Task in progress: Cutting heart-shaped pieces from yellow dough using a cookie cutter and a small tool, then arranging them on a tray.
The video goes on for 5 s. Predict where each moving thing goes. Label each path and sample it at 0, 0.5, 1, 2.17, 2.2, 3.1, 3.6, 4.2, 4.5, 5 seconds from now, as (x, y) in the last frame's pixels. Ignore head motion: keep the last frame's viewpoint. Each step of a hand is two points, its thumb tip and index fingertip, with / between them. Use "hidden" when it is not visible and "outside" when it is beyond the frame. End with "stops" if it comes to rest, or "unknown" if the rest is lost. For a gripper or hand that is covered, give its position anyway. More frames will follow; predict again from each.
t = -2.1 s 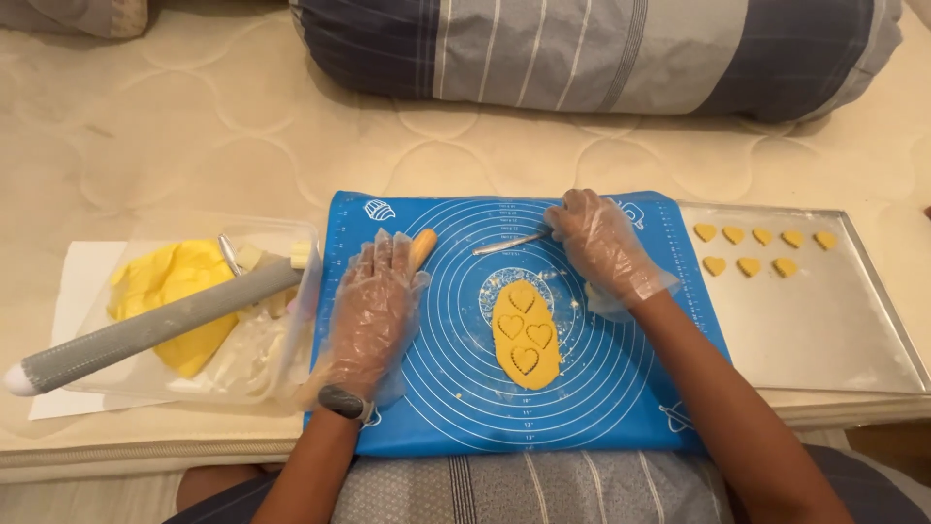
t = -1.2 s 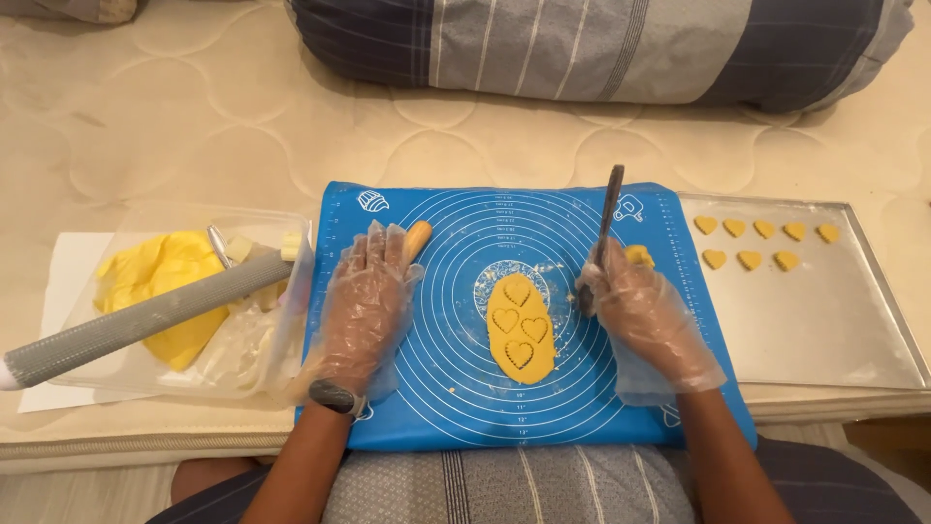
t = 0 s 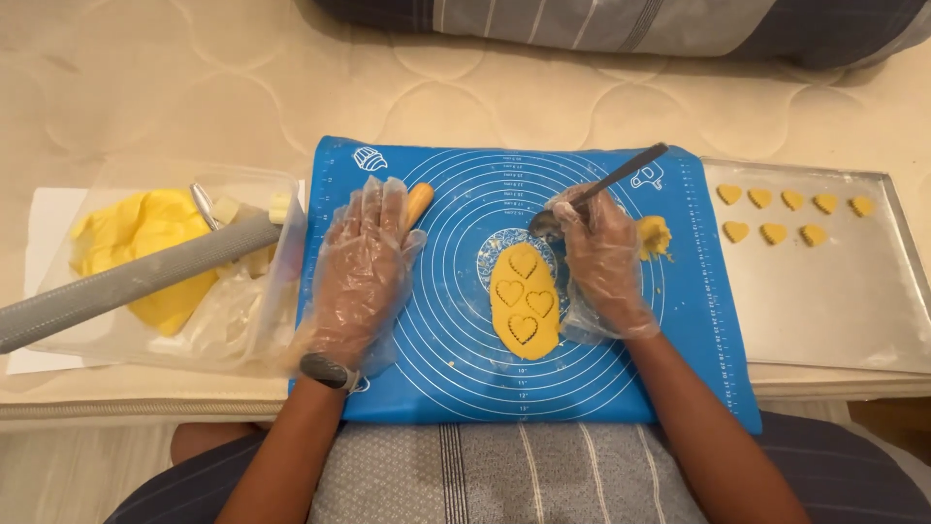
metal spoon: (596, 189) (587, 183) (602, 184) (600, 191) (597, 191) (538, 223) (547, 226) (569, 243) (569, 246) (625, 217)
left hand: (421, 231)/(393, 188) (494, 216)/(481, 204) (518, 245)/(506, 243) (521, 246)/(518, 248) (521, 246)/(519, 249) (515, 267)/(518, 249) (523, 272)/(528, 249) (544, 286)/(552, 268) (536, 277)/(545, 256) (510, 246)/(512, 228)
right hand: (547, 202)/(547, 205) (541, 209)/(537, 211) (550, 205)/(548, 208) (579, 214)/(565, 215) (575, 217)/(560, 217) (521, 260)/(525, 258) (529, 258)/(534, 264) (553, 281)/(556, 273) (554, 283)/(549, 264) (613, 225)/(594, 234)

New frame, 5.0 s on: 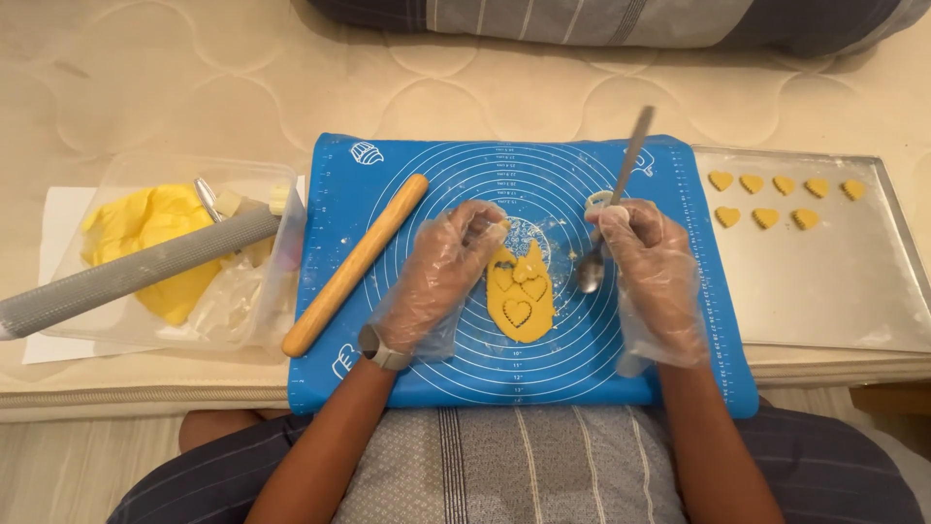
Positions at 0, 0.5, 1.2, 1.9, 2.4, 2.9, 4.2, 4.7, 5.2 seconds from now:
metal spoon: (615, 199) (615, 216) (617, 220) (623, 244) (624, 244) (852, 236) outside (636, 220) (655, 244)
heart-shaped dough piece: (527, 271) (527, 271) hidden hidden (540, 257) (760, 226) (844, 217) stops
torn yellow dough scrap: hidden hidden hidden hidden hidden hidden (503, 240) (503, 240) (534, 256)
left hand: (505, 231)/(507, 214) (503, 239)/(500, 224) (518, 280)/(519, 261) (528, 275)/(520, 261) (527, 251)/(516, 239) (513, 247)/(513, 230) (500, 219)/(501, 207) (496, 263)/(485, 243) (532, 265)/(528, 257)
right hand: (604, 208)/(585, 217) (592, 211)/(597, 205) (596, 211)/(603, 204) (607, 235)/(627, 209) (631, 222)/(631, 216) (875, 224)/(873, 231) outside (652, 203)/(631, 203) (658, 218)/(629, 220)

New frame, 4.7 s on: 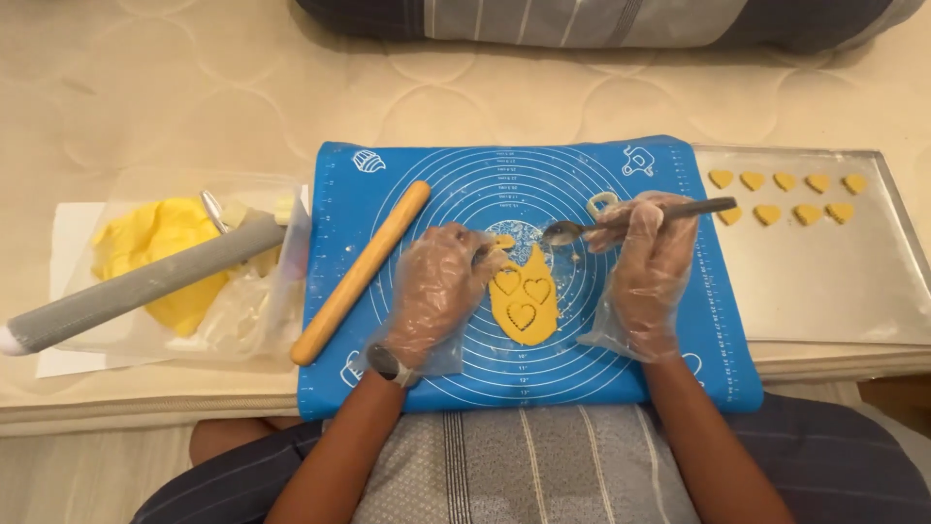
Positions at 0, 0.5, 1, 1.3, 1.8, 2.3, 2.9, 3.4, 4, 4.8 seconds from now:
metal spoon: (637, 218) (657, 241) (565, 260) (560, 261) (563, 263) (566, 267) (560, 275) (537, 243) (616, 255) (672, 290)
torn yellow dough scrap: (503, 242) (537, 256) (529, 247) (528, 248) (528, 248) (517, 242) (465, 238) (458, 245) stops
left hand: (499, 264)/(488, 244) (535, 265)/(531, 257) (524, 255)/(526, 250) (519, 256)/(523, 249) (517, 255)/(522, 246) (508, 236)/(504, 231) (457, 239)/(456, 215) (444, 231)/(437, 219) (504, 323)/(480, 302) (517, 313)/(501, 297)
right hand: (653, 201)/(633, 201) (659, 215)/(631, 218) (546, 252)/(530, 226) (539, 266)/(530, 259) (534, 278)/(533, 270) (549, 287)/(541, 279) (534, 290)/(525, 283) (501, 241)/(491, 228) (600, 253)/(580, 263) (686, 272)/(650, 273)

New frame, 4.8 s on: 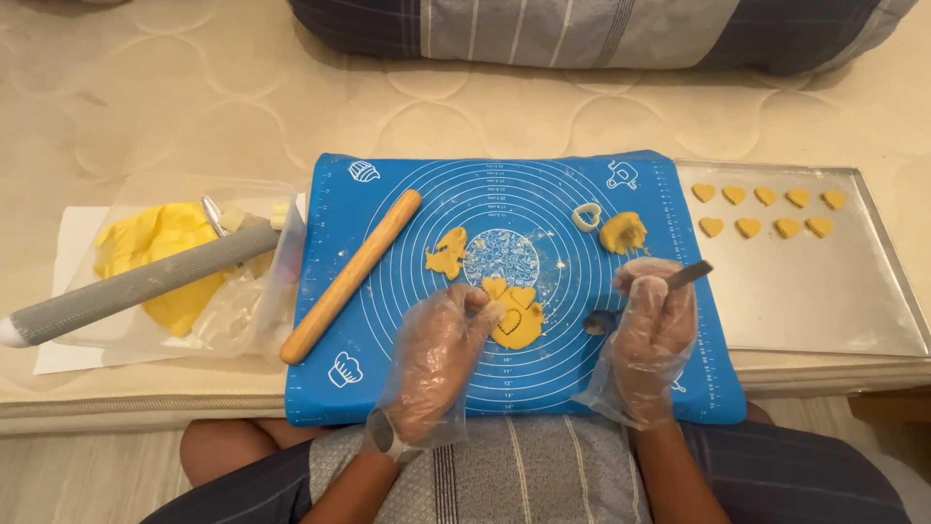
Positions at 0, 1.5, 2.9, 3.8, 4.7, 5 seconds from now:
metal spoon: (649, 295) (615, 293) (635, 298) (597, 302) stops
heart-shaped dough piece: (509, 319) (509, 319) hidden (502, 294) stops
left hand: (501, 318)/(487, 302) (493, 325)/(489, 298) (516, 333)/(506, 311) (510, 285)/(501, 278) (494, 286)/(492, 268) (500, 281)/(497, 271)
right hand: (661, 278)/(628, 279) (621, 258)/(599, 259) (663, 281)/(674, 257) (629, 285)/(612, 283) (645, 289)/(623, 282) (642, 289)/(620, 284)

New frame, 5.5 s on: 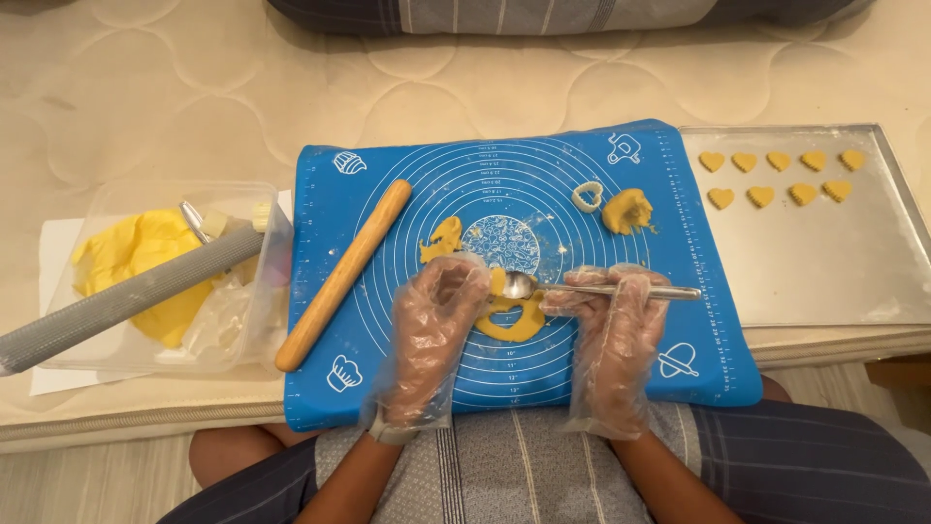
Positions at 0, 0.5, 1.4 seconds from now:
metal spoon: (599, 290) (602, 283) outside
heart-shaped dough piece: (496, 281) (503, 276) (894, 191)
left hand: (499, 282)/(486, 268) (492, 282)/(487, 263) (412, 240)/(429, 226)
right hand: (642, 276)/(620, 270) (647, 267)/(622, 265) outside

